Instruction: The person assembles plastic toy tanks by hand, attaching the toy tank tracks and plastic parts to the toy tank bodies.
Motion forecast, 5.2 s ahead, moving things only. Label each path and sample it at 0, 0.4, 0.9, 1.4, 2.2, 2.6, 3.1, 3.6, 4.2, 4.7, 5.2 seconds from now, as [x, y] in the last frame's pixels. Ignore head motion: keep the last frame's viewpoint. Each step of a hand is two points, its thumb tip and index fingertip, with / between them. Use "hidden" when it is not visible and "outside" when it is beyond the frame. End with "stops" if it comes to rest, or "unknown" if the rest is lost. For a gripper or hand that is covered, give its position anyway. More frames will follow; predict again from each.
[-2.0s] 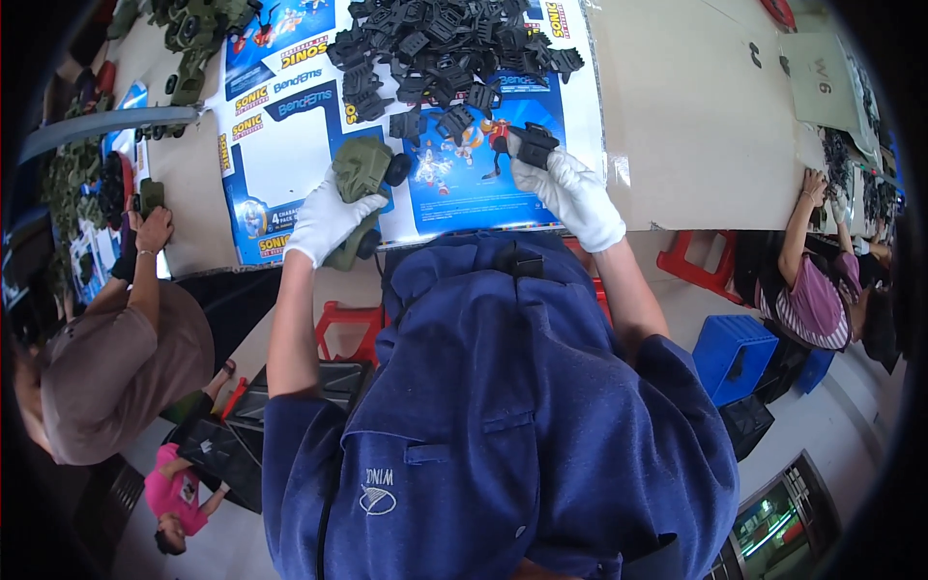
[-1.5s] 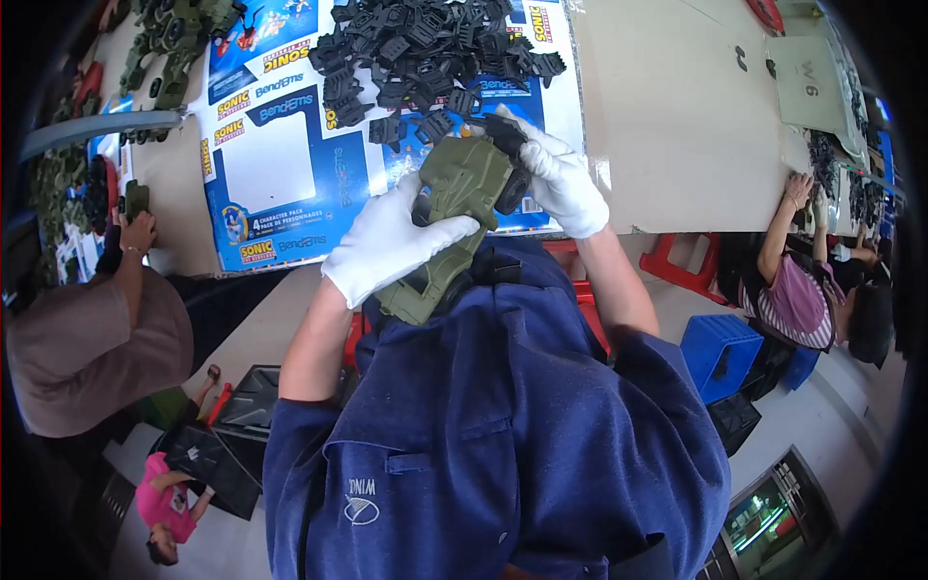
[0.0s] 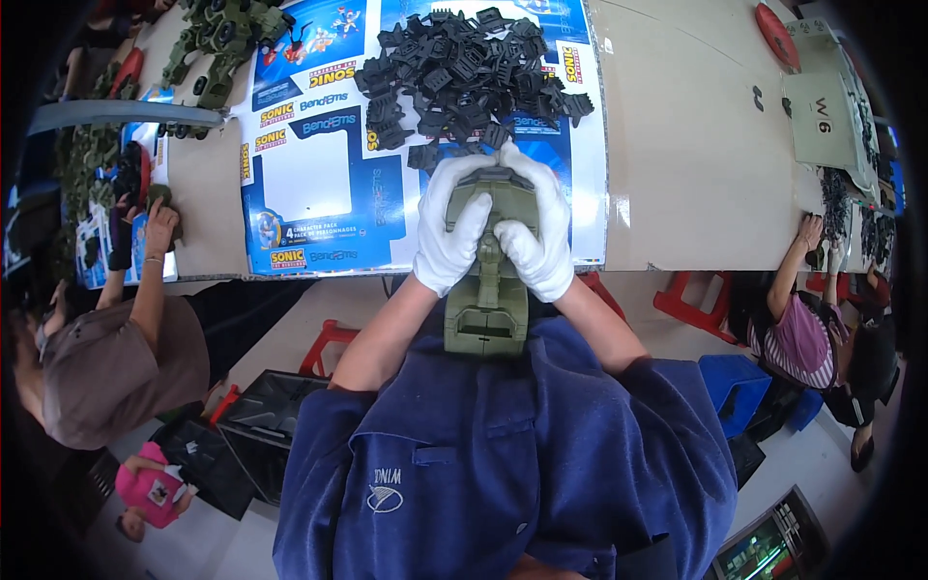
green toy vehicle body: [489, 261] [518, 222] [701, 62] [701, 62] hidden hidden hidden hidden hidden hidden hidden
green toy vehicle body: hidden hidden [240, 14] [333, 131] [410, 210] [435, 222] [461, 204] [472, 212] [473, 211] [544, 272] [535, 292]
black plastic toy part: [577, 106] [577, 106] [577, 106] [577, 106] [577, 106] [567, 164] [513, 148] [509, 146] [507, 146] hidden hidden
left hand: [494, 202]/[488, 163] [494, 169]/[484, 157] [253, 30]/[213, 34] [318, 229]/[320, 192] [372, 227]/[347, 220] [403, 237]/[412, 187] [474, 223]/[439, 197] [491, 230]/[440, 195] [499, 222]/[453, 198] [458, 194]/[461, 143] [468, 196]/[478, 185]
right hand: [487, 236]/[511, 159] [576, 173]/[577, 159] [610, 184]/[617, 178] [569, 132]/[584, 109] [584, 177]/[607, 140] [573, 182]/[573, 147] [523, 160]/[507, 129] [538, 170]/[512, 134] [510, 212]/[510, 129] [486, 262]/[507, 145] [493, 234]/[514, 178]

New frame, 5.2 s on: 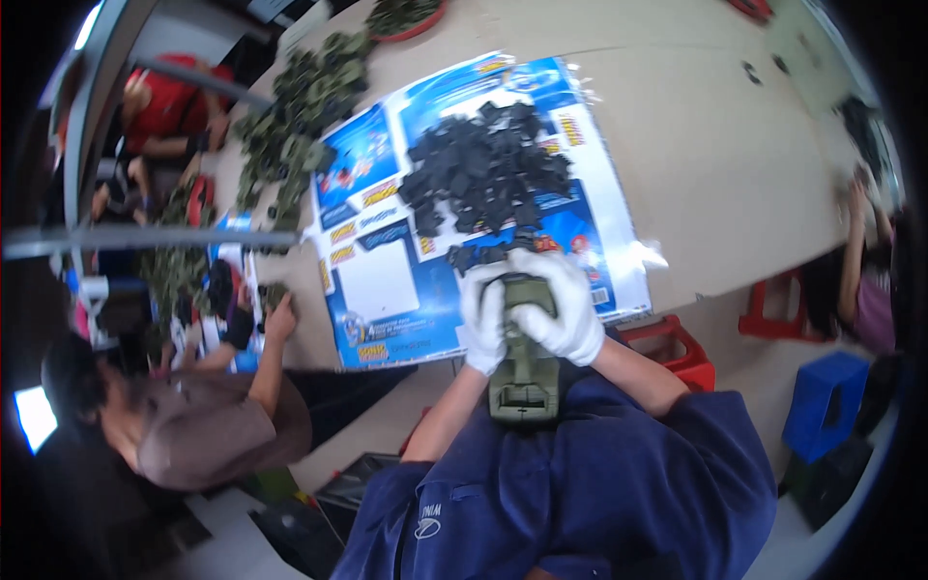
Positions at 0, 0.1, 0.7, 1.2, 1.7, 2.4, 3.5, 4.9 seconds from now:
green toy vehicle body: [525, 348] [525, 336] [662, 48] [662, 48] hidden hidden hidden hidden
green toy vehicle body: hidden hidden [314, 151] [318, 173] [389, 313] [445, 319] [460, 347] [466, 342]
black plastic toy part: hidden hidden [515, 269] [515, 269] [513, 252] [511, 264] [529, 266] [498, 254]
left hand: [496, 281]/[506, 269] [517, 264]/[520, 259] [337, 161]/[302, 148] [347, 184]/[321, 168] [448, 316]/[403, 295] [470, 333]/[443, 280] [489, 333]/[483, 282] [467, 291]/[470, 235]
right hand: [518, 308]/[523, 258] [535, 279]/[541, 248] [521, 278]/[543, 241] [490, 310]/[496, 275] [510, 285]/[507, 249] [505, 278]/[495, 257] [532, 286]/[512, 256] [500, 335]/[484, 240]

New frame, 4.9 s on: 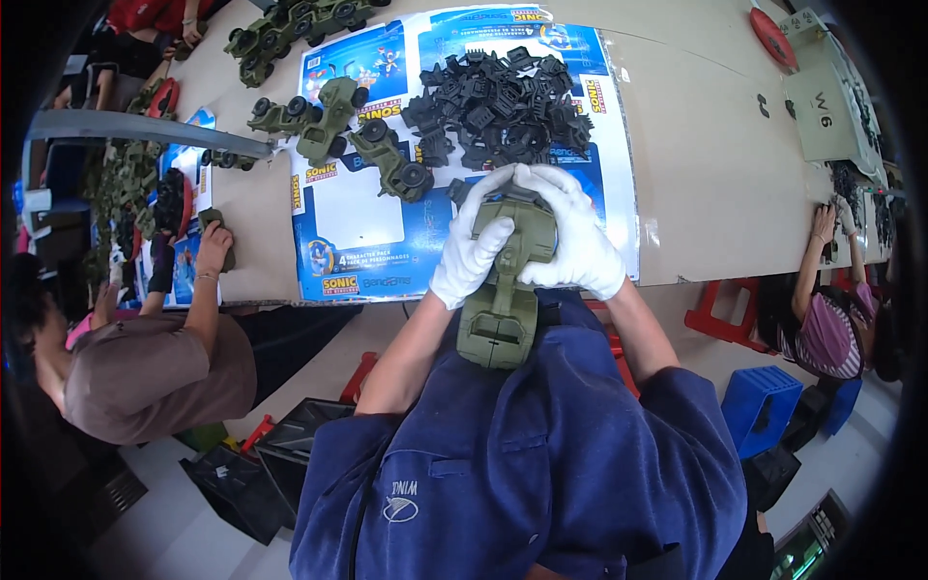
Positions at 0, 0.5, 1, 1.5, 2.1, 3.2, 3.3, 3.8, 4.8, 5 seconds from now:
green toy vehicle body: [389, 159] [389, 159] [403, 172] [405, 221] [389, 237] [334, 256] [335, 254] [306, 239] [594, 141] [765, 217]
green toy vehicle body: [508, 275] [448, 284] [650, 170] [707, 122] [707, 122] hidden hidden hidden hidden hidden
black plastic toy part: [525, 187] [525, 187] [525, 187] [531, 180] [523, 211] [420, 192] [421, 191] [406, 172] hidden hidden
left hand: [512, 220]/[506, 165] [467, 213]/[468, 198] [389, 170]/[409, 142] [414, 239]/[395, 213] [414, 231]/[401, 200] [429, 250]/[431, 202] [430, 249]/[433, 202] [418, 227]/[414, 171] [370, 135]/[344, 124] [353, 153]/[328, 136]
right hand: [519, 276]/[523, 173] [462, 252]/[486, 187] [689, 182]/[677, 188] [534, 189]/[560, 173] [560, 237]/[549, 222] [471, 207]/[456, 182] [472, 208]/[457, 181] [433, 252]/[447, 154] [666, 178]/[659, 175] [576, 171]/[586, 165]

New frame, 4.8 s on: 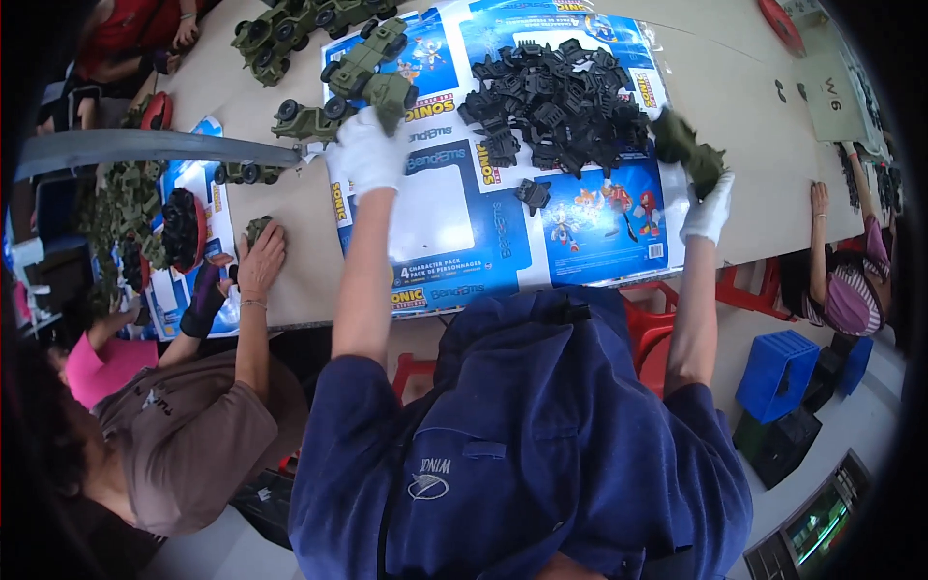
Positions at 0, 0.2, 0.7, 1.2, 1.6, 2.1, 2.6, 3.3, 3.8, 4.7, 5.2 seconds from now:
green toy vehicle body: [687, 151] [828, 233] [828, 233] [828, 233] [828, 233] [828, 233] [828, 233] hidden hidden hidden hidden
green toy vehicle body: [383, 104] [378, 117] [416, 221] [412, 208] [458, 243] [518, 291] [516, 294] [514, 289] [538, 306] [596, 231] [743, 90]
black plastic toy part: [532, 194] [532, 194] [545, 190] [559, 213] [554, 212] [554, 201] [558, 201] [554, 196] [543, 201] hidden hidden
left hand: [419, 132]/[386, 121] [395, 152]/[362, 135] [447, 230]/[402, 216] [428, 197]/[385, 172] [476, 243]/[445, 191] [538, 274]/[510, 212] [542, 272]/[518, 206] [543, 266]/[514, 205] [540, 250]/[512, 172] [489, 177]/[469, 160] [417, 219]/[369, 174]
right hand: [718, 171]/[706, 165] [639, 166]/[644, 157] [534, 209]/[539, 173] [552, 231]/[581, 191] [553, 220]/[564, 187] [577, 215]/[543, 183] [585, 219]/[543, 180] [575, 220]/[548, 172] [555, 277]/[539, 182] [628, 175]/[620, 168] [641, 156]/[645, 154]

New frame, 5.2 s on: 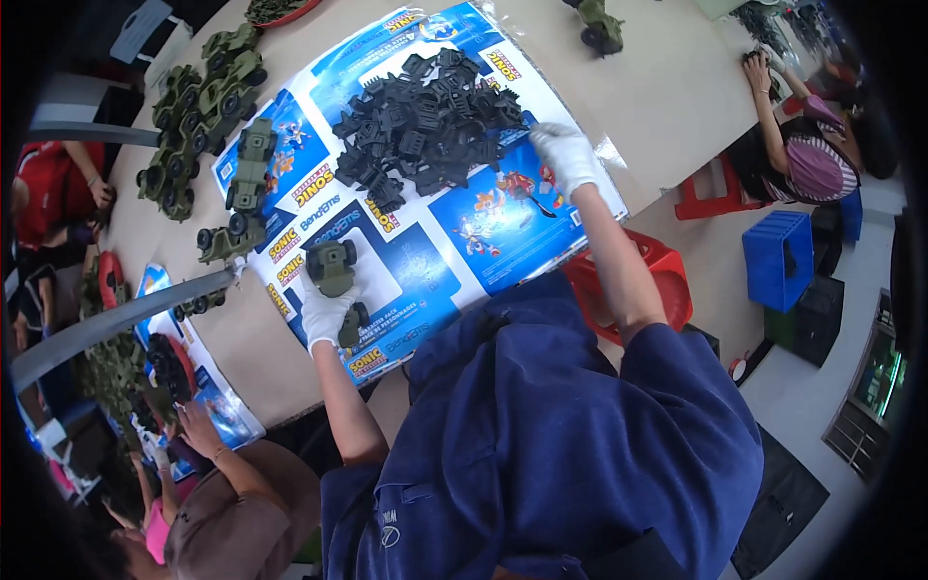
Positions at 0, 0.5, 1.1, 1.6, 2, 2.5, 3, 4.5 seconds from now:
green toy vehicle body: [338, 286] [370, 268] [382, 307] [385, 300] [412, 303] [433, 316] [433, 319] [570, 87]
black plastic toy part: hidden [511, 140] [518, 181] [525, 180] [468, 176] [445, 224] [449, 226] hidden
left hand: [356, 286]/[301, 264] [386, 272]/[348, 246] [393, 297]/[343, 251] [399, 300]/[373, 279] [423, 295]/[390, 243] [445, 303]/[420, 250] [444, 304]/[426, 254] [298, 200]/[272, 190]
right hand: [532, 133]/[538, 128] [505, 150]/[512, 144] [540, 176]/[520, 165] [548, 185]/[515, 165] [493, 205]/[479, 170] [468, 235]/[436, 210] [468, 233]/[438, 211] [593, 136]/[600, 128]

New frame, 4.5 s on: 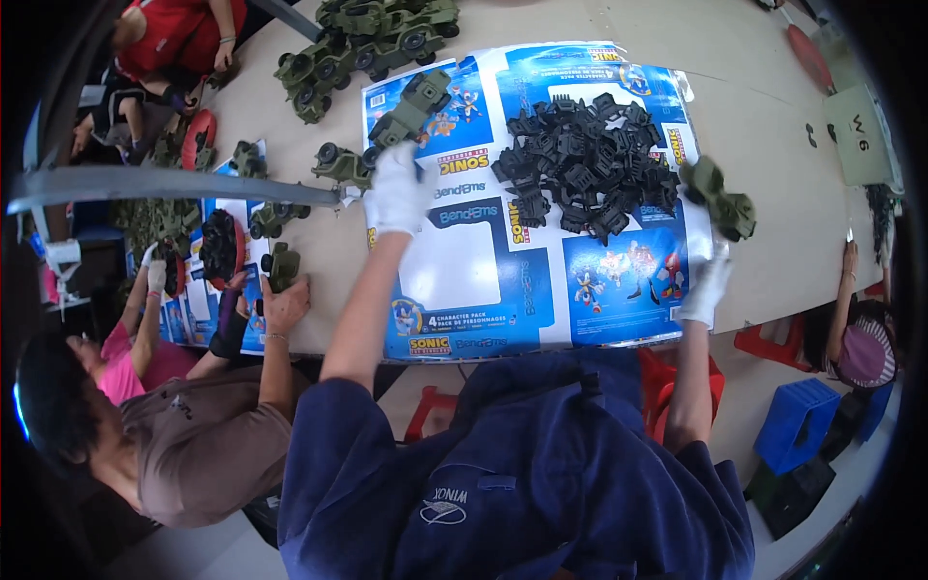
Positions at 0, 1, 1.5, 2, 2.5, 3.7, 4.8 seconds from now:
green toy vehicle body: [409, 113] [501, 286] [539, 284] [567, 298] [629, 323] stops
black plastic toy part: hidden hidden [658, 191] [661, 220] [658, 253] [665, 254] hidden
left hand: [439, 167]/[418, 145] [487, 266]/[504, 262] [529, 298]/[515, 251] [574, 297]/[536, 257] [648, 323]/[625, 271] [663, 317]/[637, 275] [638, 267]/[629, 255]
right hand: [717, 249]/[722, 244] [671, 239]/[681, 226] [653, 191]/[663, 182] [665, 232]/[676, 197] [677, 269]/[661, 238] [685, 276]/[663, 238] [656, 271]/[653, 251]

